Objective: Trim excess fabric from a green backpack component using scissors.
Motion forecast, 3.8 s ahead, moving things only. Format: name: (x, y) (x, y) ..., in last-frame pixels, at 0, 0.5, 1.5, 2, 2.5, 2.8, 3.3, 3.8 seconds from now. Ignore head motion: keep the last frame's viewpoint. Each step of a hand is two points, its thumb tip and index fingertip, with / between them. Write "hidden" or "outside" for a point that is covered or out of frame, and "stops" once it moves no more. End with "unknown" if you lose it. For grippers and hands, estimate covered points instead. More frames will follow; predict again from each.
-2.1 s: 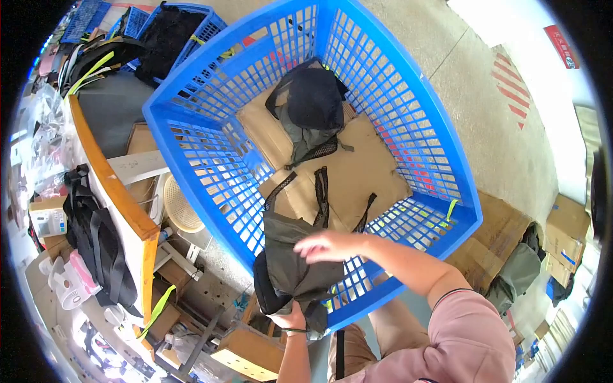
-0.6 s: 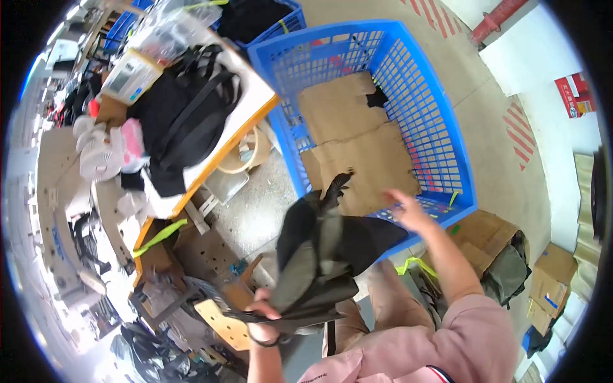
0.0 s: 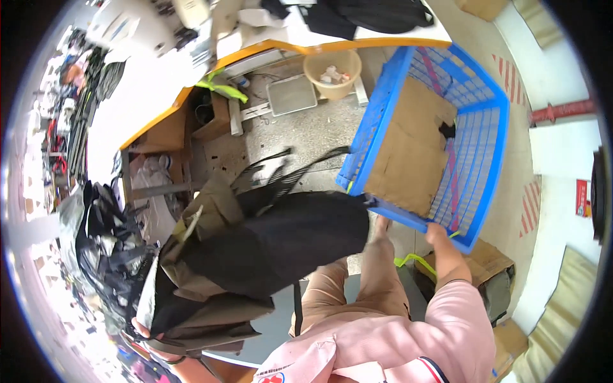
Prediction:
blue plastic crate: (426, 144) (393, 170) (386, 177) (354, 209) (324, 190) stops
bundle of green backpack panels with black straps: (211, 287) (180, 344) (84, 305) (104, 274) (106, 295) (101, 285) (109, 291) (77, 280)
navy and green backpack panel with straps: (278, 239) (186, 276) (61, 276) (81, 258) (77, 281) (74, 255) (84, 267) (67, 261)
left hand: (147, 331)/(133, 318) outside/(141, 372) unknown
right hand: (429, 235)/(428, 229) (337, 246)/(352, 238) (349, 237)/(355, 235) (297, 258)/(307, 250) (231, 239)/(224, 227) (227, 227)/(221, 212) (232, 229)/(224, 213) (235, 228)/(226, 211)

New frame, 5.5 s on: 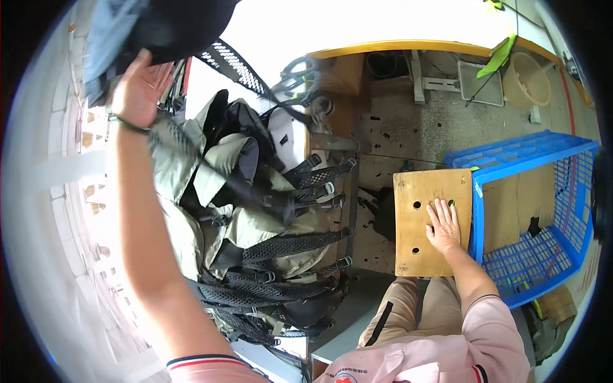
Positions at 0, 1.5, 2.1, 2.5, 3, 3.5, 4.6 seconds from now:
blue plastic crate: (525, 215) (525, 215) (525, 215) (535, 230) (526, 243) outside outside
navy and green backpack panel with straps: (158, 34) hidden hidden (272, 24) stops
olive green backpack component: (383, 211) (373, 237) (380, 288) (372, 304) (353, 313) (347, 320) hidden
wooden stool with holes: (433, 223) (433, 223) (433, 223) (436, 222) (443, 234) (440, 245) (430, 227)
left hand: (165, 55)/(173, 49) (391, 253)/(388, 255) (366, 309)/(367, 308) (353, 323)/(355, 321) (333, 327)/(335, 328) (336, 332)/(340, 335) (318, 330)/(320, 324)
right hand: (434, 230)/(435, 208) (440, 237)/(441, 220) (434, 229)/(435, 209) (456, 228)/(477, 216) (465, 243)/(478, 235) (449, 254)/(462, 231) (373, 101)/(376, 101)

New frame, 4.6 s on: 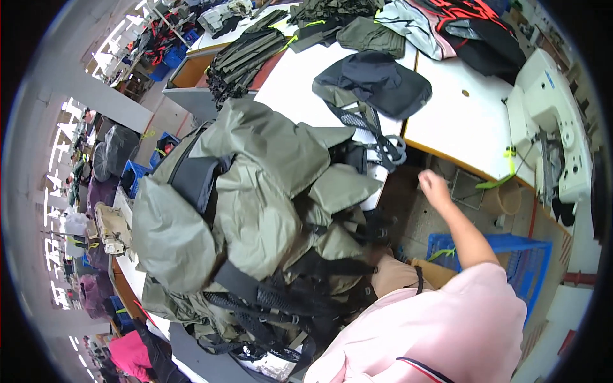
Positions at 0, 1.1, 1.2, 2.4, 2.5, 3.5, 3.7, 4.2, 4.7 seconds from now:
blue plastic crate: (503, 263) (503, 263) (503, 263) (503, 263) (503, 263) (503, 263) (503, 263) (458, 333) (448, 358)
olive green backpack component: hidden outside outside (342, 336) (343, 336) outside (377, 362) (385, 356) (387, 363)
large grey-handled scissors: (385, 148) (381, 134) (389, 134) (478, 246) (481, 246) (349, 345) (350, 352) (363, 353) (364, 357)
left hand: (307, 353)/(305, 349) outside outside (323, 358)/(338, 351) (324, 358)/(337, 350) outside (446, 372)/(448, 365) (444, 350)/(445, 343) (415, 366)/(416, 362)
right hand: (422, 182)/(422, 183) (398, 131)/(390, 130) (410, 134)/(404, 133) (479, 264)/(479, 261) (483, 263)/(483, 260) (350, 350)/(338, 349) (357, 352)/(348, 352) (372, 348)/(362, 349) (377, 352)/(367, 353)

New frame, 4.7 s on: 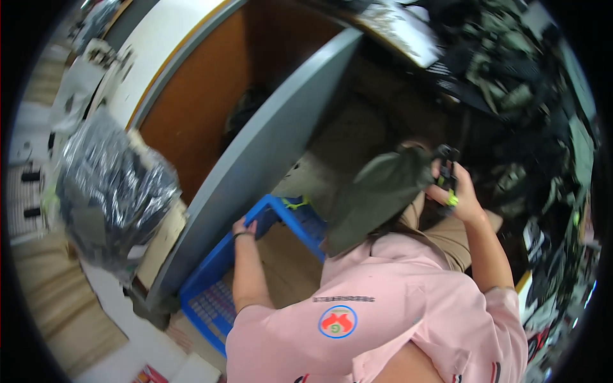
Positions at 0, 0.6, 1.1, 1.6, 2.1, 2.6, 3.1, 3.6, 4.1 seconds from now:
blue plastic crate: (263, 268) (331, 236) stops
olive green backpack component: (378, 196) (470, 227) (408, 75) (505, 212) (512, 204) (458, 151) (463, 175) (478, 122) (589, 187)
large grey-handled scissors: (448, 172) (557, 249) (531, 255) (553, 250) (575, 242) hidden (539, 158) (531, 186) hidden
left hand: (246, 210)/(249, 212) (449, 188)/(453, 178) (539, 182)/(543, 176) (502, 122)/(514, 116) (516, 152)/(527, 154) (369, 158)/(371, 155) (475, 168)/(477, 109) (467, 52)/(471, 40) unknown
right hand: (432, 192)/(440, 177) (526, 253)/(539, 242) (515, 250)/(523, 246) (465, 159)/(459, 147) (526, 200)/(527, 181) (573, 216)/(581, 199) (517, 168)/(535, 145) (503, 180)/(513, 184) (591, 221)/(592, 211)

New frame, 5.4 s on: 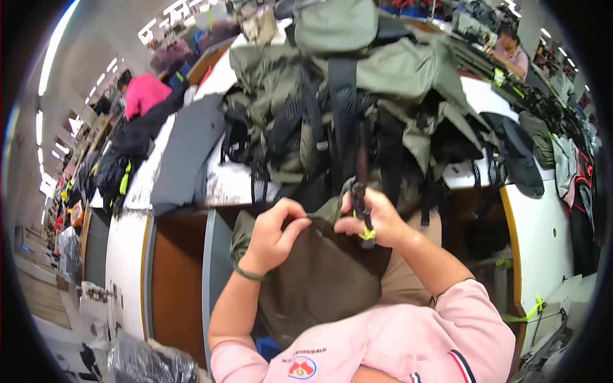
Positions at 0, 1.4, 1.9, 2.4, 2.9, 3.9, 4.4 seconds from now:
olive green backpack component: (311, 268) (327, 287) (327, 275) (332, 282) (334, 288) stops
large grey-handled scissors: (360, 196) (371, 235) (404, 227) (384, 259) (404, 232) (400, 241) (396, 246)
left hand: (305, 223)/(300, 220) (332, 271)/(328, 262) (325, 279)/(328, 279) (328, 281)/(333, 274) (336, 286)/(347, 266) unknown
right hand: (338, 227)/(348, 210) (361, 252)/(362, 239) (384, 243)/(392, 232) (381, 266)/(378, 252) (392, 246)/(397, 231) (413, 259)/(419, 227) (411, 260)/(417, 232)

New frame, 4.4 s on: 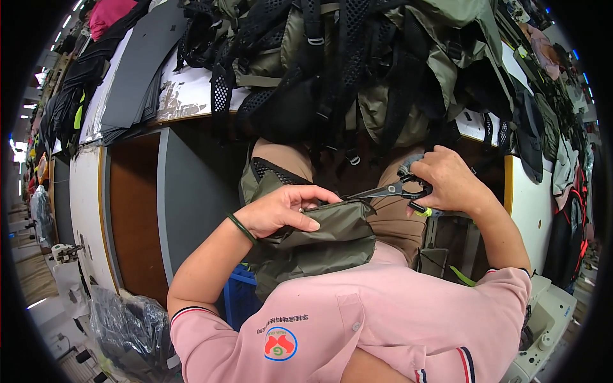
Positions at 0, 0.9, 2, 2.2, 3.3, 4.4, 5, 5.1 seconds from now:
large grey-handled scissors: (397, 189) (383, 188) (404, 187) (400, 194) (408, 209) (406, 210) (392, 203) (393, 202)
left hand: (317, 230)/(339, 202) (324, 225)/(332, 205) (319, 227)/(336, 204) (321, 230)/(337, 208) (308, 231)/(321, 205) (308, 232)/(322, 207) (317, 239)/(334, 217) (317, 239)/(333, 217)
right hand: (412, 212)/(425, 178) (405, 197)/(414, 173) (416, 212)/(432, 183) (417, 220)/(428, 188) (407, 240)/(419, 211) (402, 238)/(415, 216) (409, 227)/(421, 198) (412, 225)/(424, 196)

